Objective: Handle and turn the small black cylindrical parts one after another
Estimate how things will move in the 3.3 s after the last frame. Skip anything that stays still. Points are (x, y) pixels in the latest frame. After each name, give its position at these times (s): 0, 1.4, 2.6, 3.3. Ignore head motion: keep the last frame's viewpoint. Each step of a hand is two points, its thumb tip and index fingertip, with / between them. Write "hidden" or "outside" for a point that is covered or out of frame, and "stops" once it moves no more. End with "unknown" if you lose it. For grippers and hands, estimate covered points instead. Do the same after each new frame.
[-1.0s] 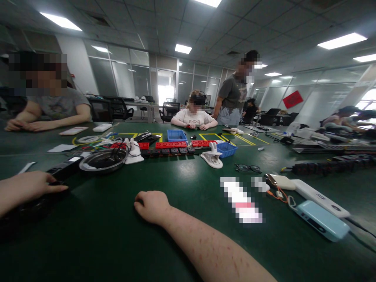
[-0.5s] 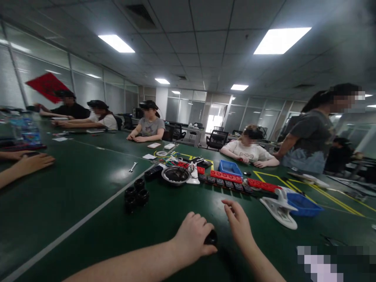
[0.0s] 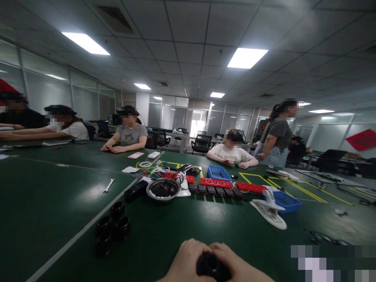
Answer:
small black cylindrical part: (211, 266) (210, 259) stops
left hand: outside/(213, 257) (214, 277)/(210, 254) (212, 277)/(211, 248) (213, 271)/(212, 247)
right hand: outside/(205, 262) (209, 279)/(215, 262) outside/(209, 251) (213, 281)/(212, 261)

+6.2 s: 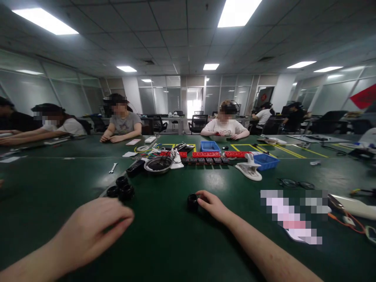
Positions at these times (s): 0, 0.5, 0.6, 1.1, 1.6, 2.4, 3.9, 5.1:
left hand: (143, 218)/(147, 215) (194, 209)/(199, 195) (193, 208)/(197, 195) (195, 205)/(195, 196) (194, 206)/(197, 197) (195, 211)/(197, 199) (196, 211)/(199, 198) (198, 208)/(197, 196)
right hand: (197, 201)/(195, 196) (196, 212)/(193, 201) (197, 211)/(194, 202) (190, 211)/(195, 199) (197, 214)/(195, 204) (199, 217)/(198, 207) (201, 217)/(198, 206) (199, 211)/(197, 204)

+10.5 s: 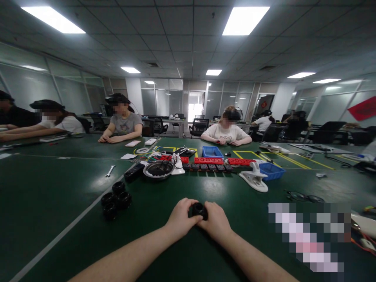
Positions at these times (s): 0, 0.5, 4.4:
right hand: (199, 219)/(202, 214) (202, 229)/(200, 217) (214, 211)/(203, 230)

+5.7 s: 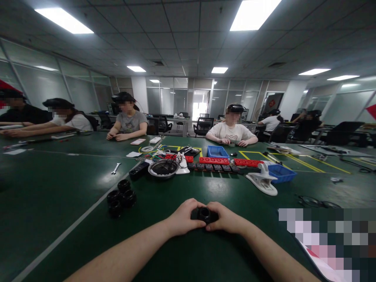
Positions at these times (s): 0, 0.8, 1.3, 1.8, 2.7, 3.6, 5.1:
right hand: (208, 231)/(204, 216) (206, 227)/(201, 212) (206, 228)/(206, 216) (204, 230)/(201, 212) (205, 230)/(202, 216) (207, 230)/(202, 215) (200, 226)/(206, 215)

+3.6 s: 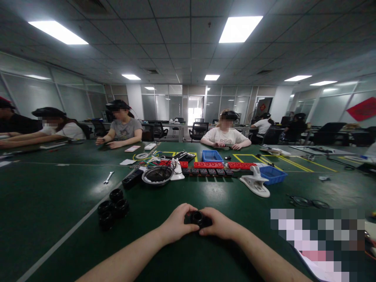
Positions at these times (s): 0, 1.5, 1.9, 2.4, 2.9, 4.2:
right hand: (201, 237)/(196, 222) (195, 233)/(200, 221) (202, 236)/(198, 223) (196, 231)/(200, 220) (201, 233)/(195, 222) (195, 230)/(200, 220)

